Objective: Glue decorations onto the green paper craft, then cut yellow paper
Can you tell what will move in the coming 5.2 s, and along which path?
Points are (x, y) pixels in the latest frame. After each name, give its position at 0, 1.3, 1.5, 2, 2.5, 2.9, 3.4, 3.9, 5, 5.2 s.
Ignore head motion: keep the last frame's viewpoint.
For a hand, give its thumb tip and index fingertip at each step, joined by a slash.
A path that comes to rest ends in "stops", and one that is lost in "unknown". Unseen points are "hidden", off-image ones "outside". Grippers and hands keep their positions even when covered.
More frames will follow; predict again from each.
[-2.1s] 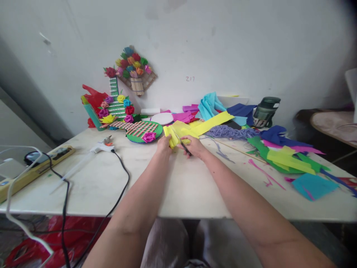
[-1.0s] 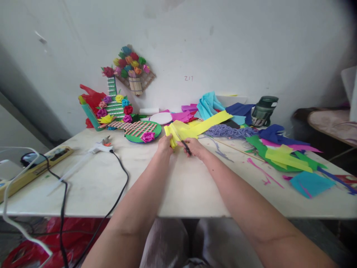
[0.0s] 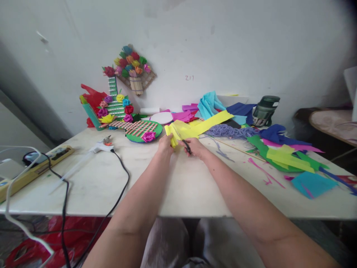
black-handled scissors: (185, 144) (185, 142) (185, 142) (187, 141) (186, 141) (186, 139) stops
right hand: (176, 142)/(182, 147) (177, 141)/(181, 142) (177, 140)/(181, 142) (178, 137)/(185, 143) (178, 138)/(184, 142) (178, 137)/(185, 142) stops

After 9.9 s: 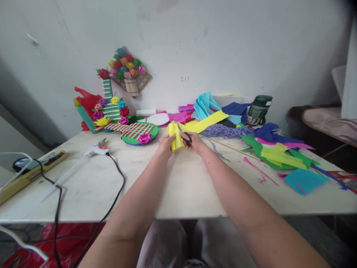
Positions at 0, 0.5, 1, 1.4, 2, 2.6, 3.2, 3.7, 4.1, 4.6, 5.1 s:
left hand: (176, 135)/(178, 132) (177, 134)/(177, 132) (177, 134)/(177, 133) (177, 135)/(177, 132) (171, 133)/(170, 132) (174, 134)/(171, 133) (177, 134)/(173, 135) (178, 135)/(175, 135) (177, 135)/(173, 137) (176, 132)/(172, 138) (180, 134)/(176, 135)
right hand: (179, 133)/(182, 139) (180, 131)/(182, 138) (179, 133)/(182, 139) (181, 131)/(183, 136) (186, 133)/(188, 136) (189, 140)/(191, 139) (179, 138)/(181, 140) (180, 139)/(181, 141) (182, 139)/(182, 140) (181, 136)/(184, 134) (182, 138)/(186, 143)

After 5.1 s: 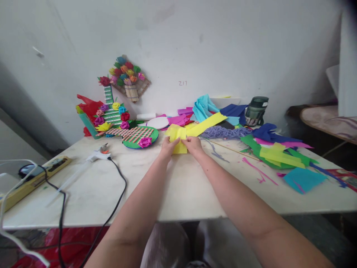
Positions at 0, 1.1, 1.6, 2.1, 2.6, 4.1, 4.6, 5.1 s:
long yellow crepe paper strip: (178, 141) (180, 140) (181, 141) (185, 137) (184, 138) (192, 134) (188, 135) (182, 139)
small yellow paper square: hidden hidden hidden (150, 135) (141, 140) (140, 143) stops
left hand: (179, 137)/(176, 138) (176, 138)/(173, 138) (175, 138)/(172, 141) (142, 134)/(145, 138) (132, 141)/(128, 141) (171, 143)/(170, 143) (169, 140)/(161, 137) (167, 138)/(165, 139)
right hand: (182, 140)/(186, 145) (185, 138)/(187, 140) (188, 137)/(190, 143) (197, 134)/(195, 138) (196, 134)/(195, 139) (207, 133)/(204, 134) (206, 134)/(206, 136) (193, 135)/(195, 140)

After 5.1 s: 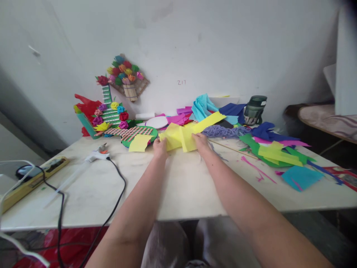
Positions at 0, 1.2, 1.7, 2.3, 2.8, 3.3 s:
right hand: (192, 134)/(194, 139) (199, 131)/(200, 133) (191, 135)/(190, 135) (190, 135)/(189, 135) (187, 136)/(188, 137) (193, 133)/(192, 135)

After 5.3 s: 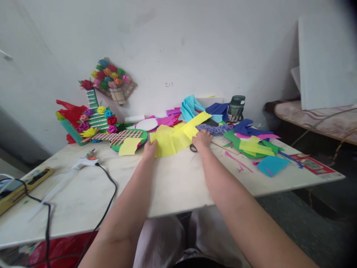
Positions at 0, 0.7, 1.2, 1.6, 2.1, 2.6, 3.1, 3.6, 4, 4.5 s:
long yellow crepe paper strip: (175, 141) (175, 140) (180, 138) (179, 139) (180, 137) (182, 135) stops
right hand: (196, 137)/(197, 135) (197, 133)/(196, 135) (210, 131)/(213, 126) (198, 137)/(198, 134) (205, 134)/(202, 133) (208, 131)/(211, 123) (174, 144)/(176, 135) (177, 144)/(179, 139) (176, 139)/(178, 135) (171, 139)/(173, 134)

